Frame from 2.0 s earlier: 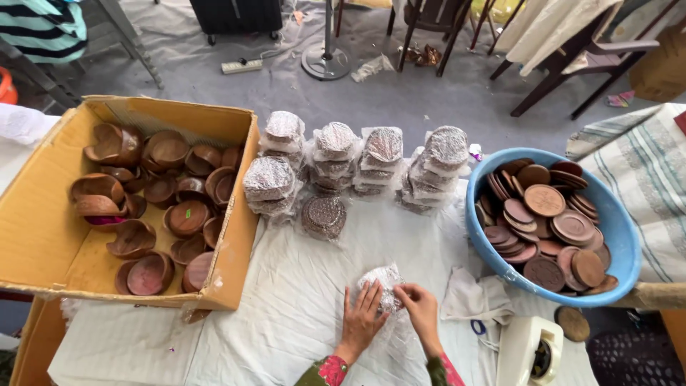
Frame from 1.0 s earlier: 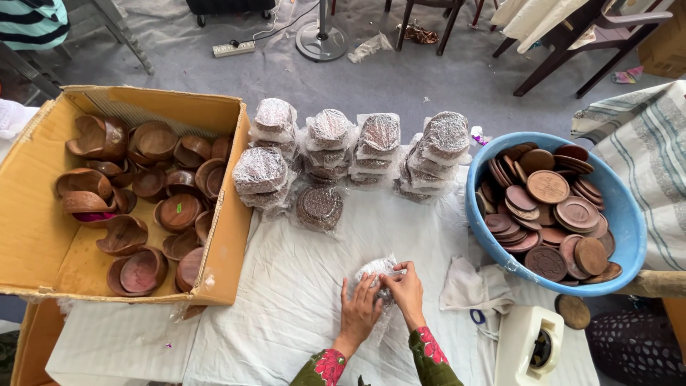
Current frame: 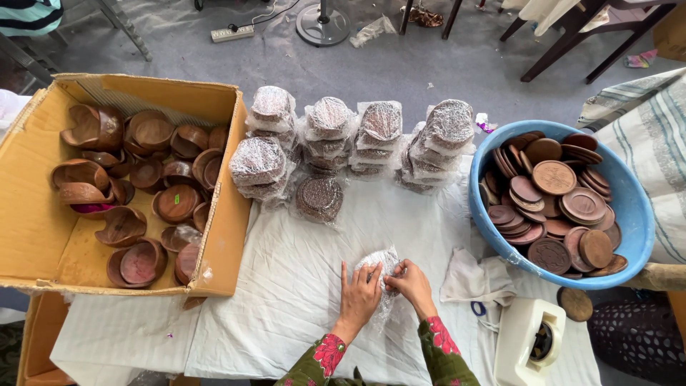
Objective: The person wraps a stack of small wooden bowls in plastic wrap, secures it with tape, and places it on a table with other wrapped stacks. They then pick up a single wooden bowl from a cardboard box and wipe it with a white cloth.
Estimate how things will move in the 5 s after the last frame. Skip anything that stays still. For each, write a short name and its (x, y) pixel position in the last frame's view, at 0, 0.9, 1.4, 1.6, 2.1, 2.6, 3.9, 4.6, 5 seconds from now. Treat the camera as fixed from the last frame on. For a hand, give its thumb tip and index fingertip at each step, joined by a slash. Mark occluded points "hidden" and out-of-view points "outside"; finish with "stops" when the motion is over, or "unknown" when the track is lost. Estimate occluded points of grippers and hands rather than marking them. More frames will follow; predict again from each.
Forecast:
bubble-wrapped wooden stack: (378, 273) (383, 273) (383, 281) (381, 282) (367, 301) stops
left hand: (379, 284)/(378, 262) (378, 266)/(376, 242) (379, 284)/(402, 262) (379, 289)/(397, 262) (372, 304)/(340, 279) (370, 285)/(346, 266) (378, 272)/(370, 261) (375, 262)/(375, 259) (376, 267)/(372, 251)
right hand: (385, 277)/(399, 276) (417, 291)/(425, 294) (364, 366)/(360, 354) (349, 350)/(349, 318) (378, 316)/(387, 307) (385, 289)/(397, 280) (380, 270)/(385, 258) (378, 268)/(384, 271) (378, 269)/(378, 256)

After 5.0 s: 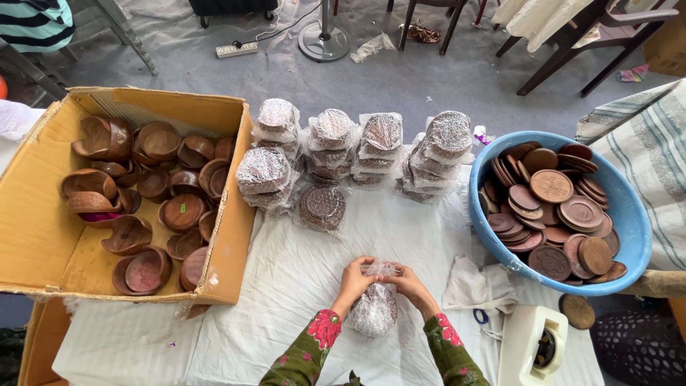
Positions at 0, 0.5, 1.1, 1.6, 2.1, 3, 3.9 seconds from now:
bubble-wrapped wooden stack: (373, 307) (373, 309) (369, 311) (369, 317) (370, 310) (376, 311) (380, 285)
left hand: (380, 277)/(376, 260) (376, 285)/(369, 267) (371, 289)/(374, 274) (371, 344)/(370, 293) (381, 332)/(369, 291) (372, 337)/(374, 295) (374, 306)/(378, 269)
right hand: (382, 278)/(382, 265) (380, 280)/(379, 269) (380, 305)/(375, 284) (363, 333)/(373, 292) (371, 321)/(372, 287) (376, 340)/(381, 294) (379, 311)/(389, 273)

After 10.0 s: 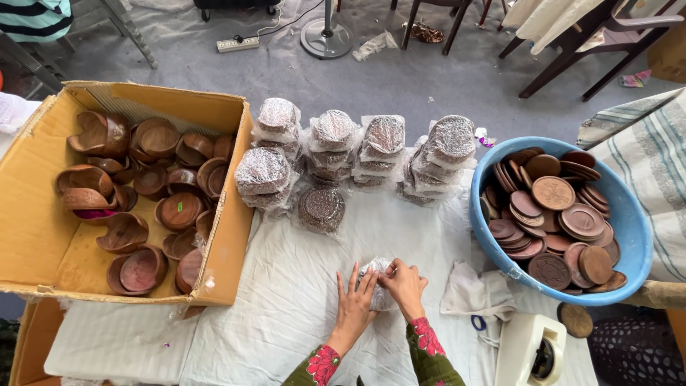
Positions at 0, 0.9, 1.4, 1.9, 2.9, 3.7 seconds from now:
bubble-wrapped wooden stack: (378, 284) (383, 286) (392, 293) (377, 295) (378, 293) (384, 280)
left hand: (378, 312)/(377, 271) (381, 313)/(376, 272) (394, 308)/(376, 286) (353, 280)/(345, 277) (372, 272)/(377, 270) (410, 286)/(405, 256)
right hand: (379, 276)/(389, 275) (385, 286)/(407, 265) (422, 270)/(409, 270) (391, 280)/(393, 267) (388, 274)/(385, 271) (354, 284)/(356, 267)

